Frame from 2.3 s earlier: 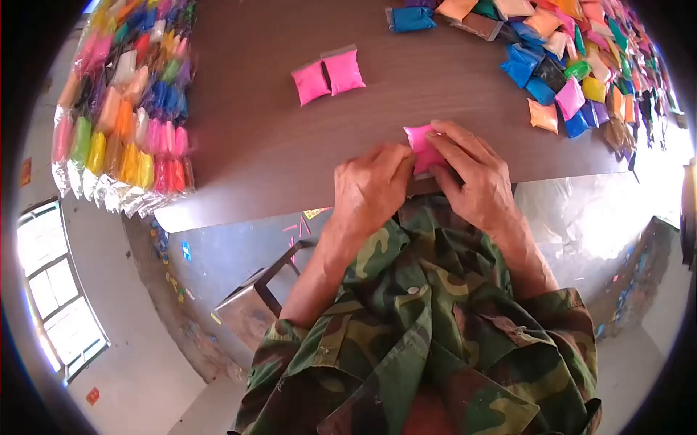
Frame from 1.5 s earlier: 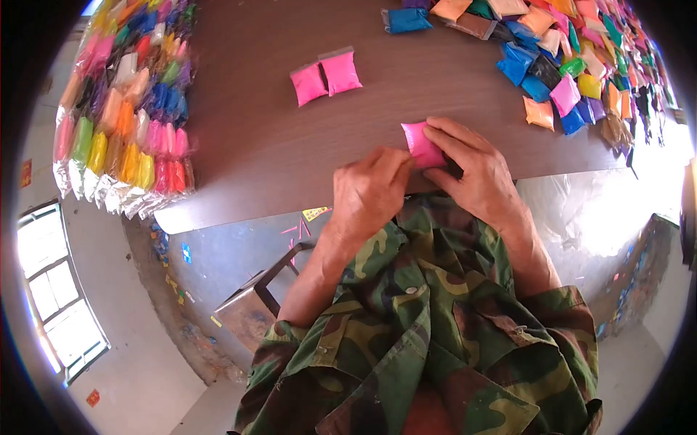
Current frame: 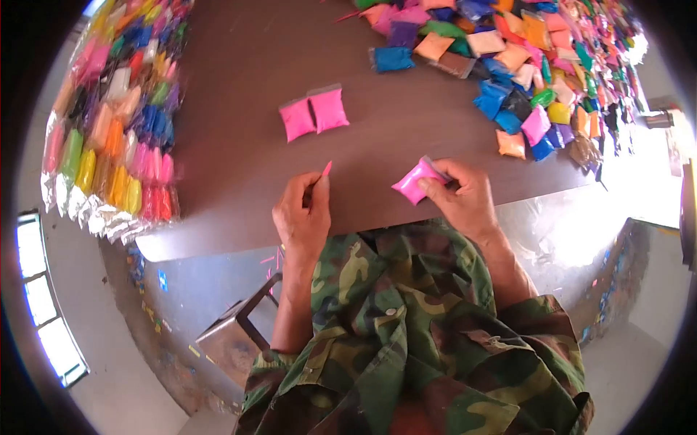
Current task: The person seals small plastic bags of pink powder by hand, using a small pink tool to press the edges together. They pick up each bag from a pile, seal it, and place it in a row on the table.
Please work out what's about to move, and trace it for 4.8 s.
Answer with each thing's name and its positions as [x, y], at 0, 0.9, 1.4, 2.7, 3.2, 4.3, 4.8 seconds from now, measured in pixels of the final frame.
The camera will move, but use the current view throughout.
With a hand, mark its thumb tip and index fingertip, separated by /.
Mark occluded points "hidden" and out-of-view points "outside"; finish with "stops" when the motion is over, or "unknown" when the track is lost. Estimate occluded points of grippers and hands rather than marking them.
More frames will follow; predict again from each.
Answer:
small bag of pink powder: [419, 182] [414, 207] [418, 202] [355, 136] [362, 132] [360, 101] [356, 101]
thin pink plastic tool: [322, 177] [393, 206] hidden hidden hidden [271, 133] [307, 114]
left hand: [322, 180]/[319, 179] [409, 219]/[402, 208] [413, 220]/[407, 216] [352, 153]/[352, 157] [352, 149]/[353, 152] [291, 141]/[283, 136] [319, 128]/[317, 111]
right hand: [422, 183]/[424, 173] [420, 225]/[412, 205] [441, 219]/[419, 207] [356, 136]/[344, 129] [359, 128]/[348, 123] [363, 108]/[375, 81] [356, 124]/[353, 102]

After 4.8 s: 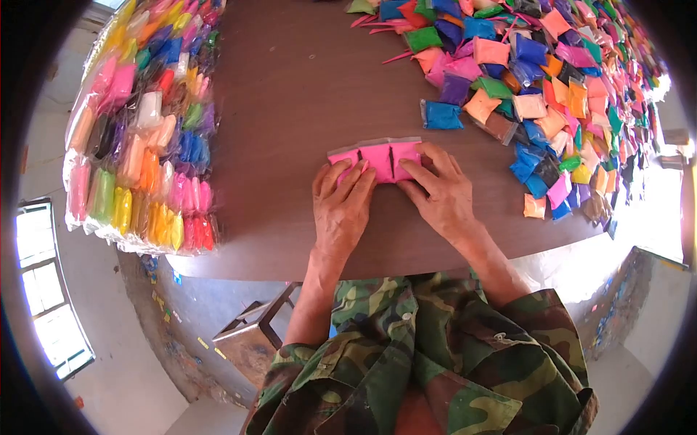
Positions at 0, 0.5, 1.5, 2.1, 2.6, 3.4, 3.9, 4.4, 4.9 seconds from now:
small bag of pink powder: [406, 159] [365, 155] stops
small bag of pink powder: [344, 164] [309, 161] [306, 167] stops
small bag of pink powder: [376, 161] [338, 158] stops
small bag of pink powder: [463, 70] [463, 70] [473, 56] [417, 203] [415, 226] [417, 249] [415, 250] [419, 237] [425, 232]
thin pink plastic tool: [360, 170] [321, 166] [337, 203] [388, 217] [391, 238] [401, 236] [404, 231] [404, 240] [403, 248]
left hand: [370, 183]/[371, 169] [330, 178]/[330, 166] [352, 211]/[350, 203] [419, 224]/[403, 208] [410, 241]/[403, 235] [411, 248]/[404, 239] [413, 244]/[408, 240] [415, 248]/[410, 239] [420, 247]/[417, 241]
right hand: [405, 184]/[406, 165] [365, 182]/[363, 163] [485, 64]/[483, 45] [438, 194]/[421, 184] [429, 235]/[420, 228] [423, 251]/[419, 244] [424, 248]/[419, 239] [426, 245]/[421, 235] [431, 239]/[427, 233]

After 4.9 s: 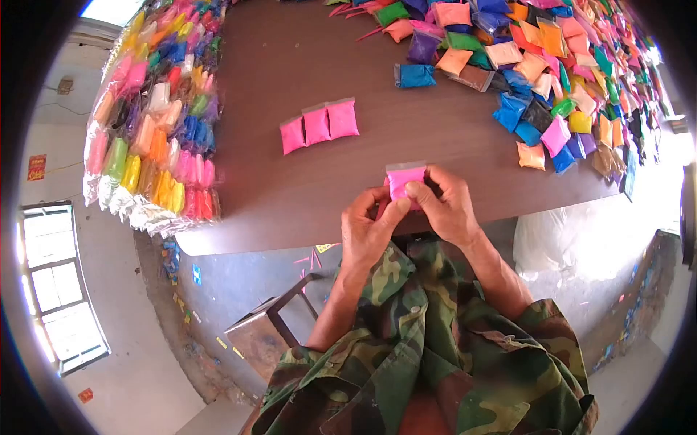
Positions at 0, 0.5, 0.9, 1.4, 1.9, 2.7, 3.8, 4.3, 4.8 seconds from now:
small bag of pink powder: [406, 184] [405, 186] [406, 188] [407, 196] [404, 202] [394, 188] [400, 198] stops
thin pink plastic tool: [383, 200] [384, 194] [384, 189] [384, 183] [387, 187] hidden [375, 183] [376, 185] [377, 190]
left hand: [400, 196]/[399, 194] [402, 205]/[397, 203] [398, 197]/[393, 193] [397, 189]/[393, 187] [403, 197]/[397, 203] [398, 193]/[399, 191] [387, 192]/[384, 197] [391, 194]/[388, 192] [394, 195]/[390, 191]

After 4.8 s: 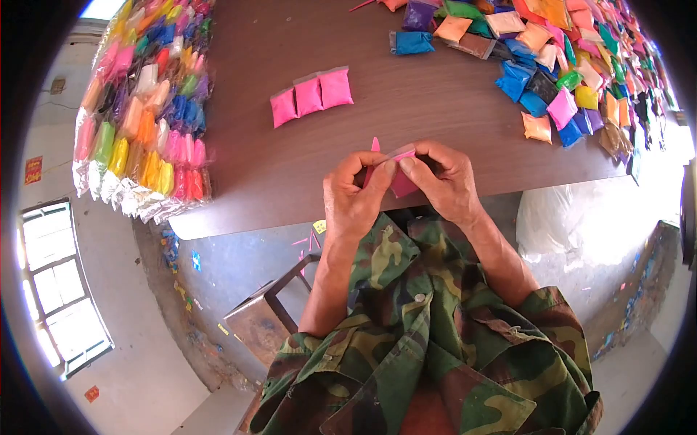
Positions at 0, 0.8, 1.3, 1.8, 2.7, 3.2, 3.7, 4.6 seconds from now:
small bag of pink powder: [401, 172] [398, 169] [401, 171] [389, 159] [391, 144] [387, 147] [397, 147] [399, 161]
thin pink plastic tool: [372, 159] [376, 166] [381, 175] hidden hidden hidden hidden [379, 142]
left hand: [390, 163]/[387, 160] [397, 165]/[395, 163] [402, 175]/[399, 171] [394, 171]/[393, 164] [389, 159]/[391, 158] [383, 159]/[389, 154] [386, 157]/[389, 154] [386, 159]/[385, 158]
right hand: [404, 162]/[400, 158] [410, 162]/[409, 160] [411, 155]/[410, 154] [404, 161]/[407, 160] [411, 162]/[409, 155] [403, 165]/[405, 158] [414, 160]/[413, 162] [414, 154]/[416, 153]

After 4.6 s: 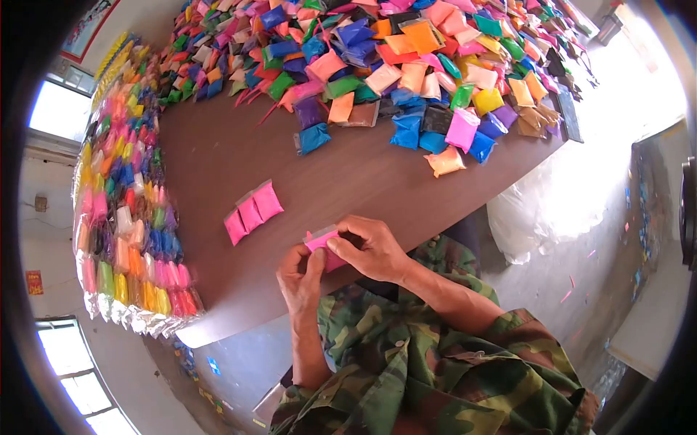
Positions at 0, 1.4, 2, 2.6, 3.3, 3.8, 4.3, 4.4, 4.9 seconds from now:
small bag of pink powder: [327, 249] [325, 229] [346, 224] [348, 223] [345, 245] stops
thin pink plastic tool: [308, 238] hidden [325, 254] [334, 241] hidden hidden [341, 225] [350, 230] [340, 238]
left hand: [318, 250]/[318, 249] [331, 248]/[331, 245] [321, 260]/[316, 255] [335, 246]/[330, 245] [333, 251]/[329, 250] [339, 246]/[335, 246] [338, 226]/[334, 226] [344, 232]/[340, 231] [337, 239]/[332, 239]
right hand: [332, 242]/[336, 239] [333, 239]/[328, 218] [348, 219]/[347, 210] [351, 216]/[352, 207] [354, 252]/[352, 241] [358, 250]/[354, 243] stops

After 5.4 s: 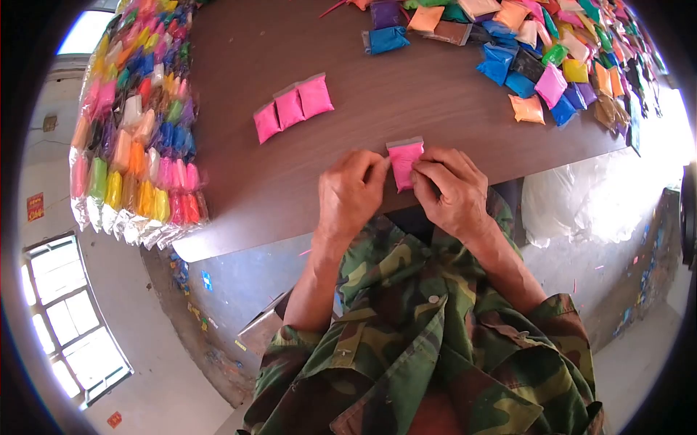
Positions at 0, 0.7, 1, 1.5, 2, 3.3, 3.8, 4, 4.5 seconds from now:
small bag of pink powder: [406, 163] [408, 163] [408, 163] [407, 166] [406, 143] [265, 120] stops
small bag of pink powder: outside outside outside outside outside outside outside outside [379, 88]
thin pink plastic tool: [386, 161] [377, 155] [369, 149] [355, 139] [294, 167] [265, 173] [268, 171] [268, 171] [272, 167]
left hand: [384, 161]/[378, 162] [373, 158]/[368, 160] [385, 160]/[380, 163] [352, 143]/[348, 148] [291, 170]/[287, 173] [261, 178]/[266, 182] [261, 175]/[268, 180] [262, 176]/[268, 181] [268, 173]/[270, 175]
right hand: [419, 172]/[420, 167] [418, 172]/[419, 168] [417, 170]/[418, 166] [413, 182]/[412, 166] [405, 167]/[405, 143] [256, 141]/[253, 122] outside outside [382, 71]/[377, 76]

